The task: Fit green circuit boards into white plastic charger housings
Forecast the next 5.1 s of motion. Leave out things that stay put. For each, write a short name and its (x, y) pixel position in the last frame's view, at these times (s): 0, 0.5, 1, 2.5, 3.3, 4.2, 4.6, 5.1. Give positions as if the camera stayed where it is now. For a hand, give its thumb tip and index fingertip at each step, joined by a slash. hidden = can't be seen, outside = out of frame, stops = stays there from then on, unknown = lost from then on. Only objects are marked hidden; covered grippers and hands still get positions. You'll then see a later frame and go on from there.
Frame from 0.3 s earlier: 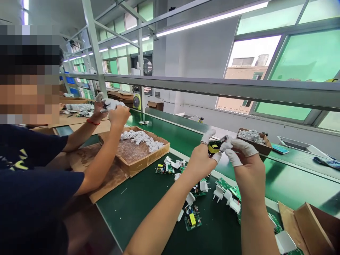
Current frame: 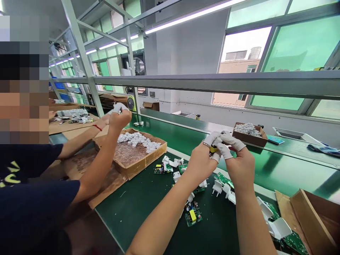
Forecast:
green circuit board with white plug cap: (216, 147) (222, 140) (215, 143) (216, 144) (223, 144) (226, 144) (223, 144) (226, 149)
left hand: (216, 150)/(218, 132) (215, 136)/(216, 131) (207, 134)/(207, 132) (210, 144)/(210, 140) (209, 137)/(215, 134) (213, 137)/(216, 131) (218, 140)/(221, 139) (219, 152)/(221, 137)
right hand: (220, 143)/(222, 137) (213, 150)/(225, 125) (211, 153)/(218, 133) (219, 153)/(218, 133) (218, 152)/(225, 132) (220, 154)/(229, 130) (220, 152)/(226, 128) (227, 153)/(226, 137)

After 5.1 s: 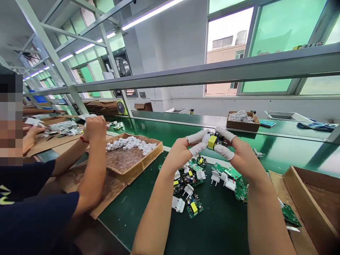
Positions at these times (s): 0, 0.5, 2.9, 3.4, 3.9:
green circuit board with white plug cap: (215, 141) (226, 155) hidden hidden hidden
green circuit board with white plug cap: hidden hidden hidden (185, 141) (194, 137)
left hand: (207, 145)/(209, 130) (217, 167)/(219, 155) unknown
right hand: (214, 145)/(215, 129) (226, 159)/(220, 139) outside outside outside

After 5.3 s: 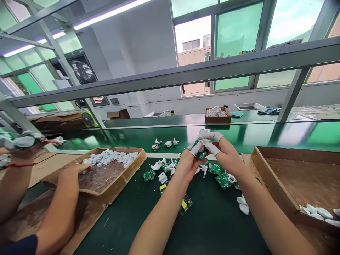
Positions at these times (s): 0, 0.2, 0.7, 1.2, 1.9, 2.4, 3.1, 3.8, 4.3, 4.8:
green circuit board with white plug cap: (201, 149) (199, 146) (189, 140) (198, 139) (201, 139) (198, 141) (204, 141) stops
small white plastic piece: hidden (212, 136) (205, 202) stops
left hand: (200, 144)/(201, 144) (200, 144)/(200, 141) (194, 140)/(190, 135) (196, 141)/(195, 135) (196, 142)/(196, 136) (203, 144)/(197, 137) (201, 144)/(201, 138) (200, 144)/(202, 142) (210, 151)/(205, 144) (202, 144)/(203, 143)
right hand: (205, 144)/(201, 136) (216, 138)/(213, 130) (209, 177)/(206, 173) (202, 151)/(198, 138) (202, 150)/(204, 150) (204, 149)/(202, 136) (202, 149)/(205, 148) (202, 148)/(207, 152) (205, 142)/(207, 150) (207, 141)/(207, 150)

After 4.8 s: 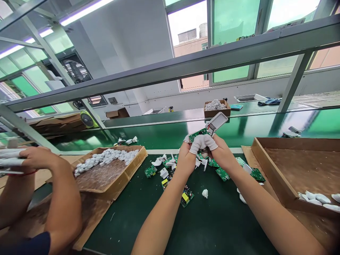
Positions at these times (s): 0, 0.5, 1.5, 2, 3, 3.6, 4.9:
green circuit board with white plug cap: (203, 132) (203, 133) (201, 135) (203, 135) (202, 136) (201, 130) (199, 142)
left hand: (199, 137)/(201, 137) (193, 137)/(197, 135) (193, 137)/(193, 142) (192, 137)/(195, 133) (202, 141)/(197, 133) (196, 138)/(192, 128) (211, 150)/(202, 138)
right hand: (204, 134)/(205, 143) (197, 144)/(203, 143) (194, 145)/(199, 149) (196, 141)/(202, 147) (204, 136)/(204, 147) (207, 136)/(204, 145) (203, 142)/(198, 134)

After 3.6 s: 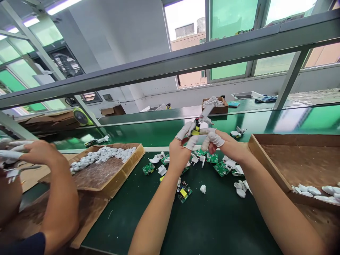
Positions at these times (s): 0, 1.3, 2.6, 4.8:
green circuit board with white plug cap: (199, 126) (198, 138) (194, 133) hidden
left hand: (194, 134)/(190, 124) (209, 146)/(200, 134) (178, 124)/(188, 129) (106, 130)/(124, 121)
right hand: (205, 131)/(202, 141) (201, 138)/(196, 130) (195, 148)/(197, 130) unknown

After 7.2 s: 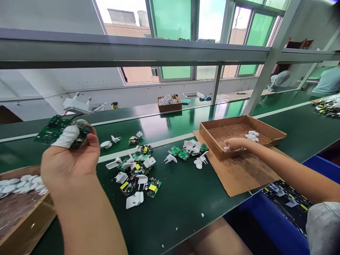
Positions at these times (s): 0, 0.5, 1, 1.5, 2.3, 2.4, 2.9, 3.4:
green circuit board with white plug cap: (65, 130) (85, 132) (82, 132) (100, 128) (153, 128) (153, 129) (149, 126) (148, 127)
small white plastic piece: hidden (220, 138) (219, 136) (208, 127) hidden hidden hidden hidden
left hand: (78, 130)/(66, 124) (96, 128)/(86, 119) (88, 132)/(82, 121) (90, 126)/(98, 122) (144, 123)/(149, 121) (146, 122)/(150, 120) (153, 122)/(144, 120) (147, 122)/(138, 120)

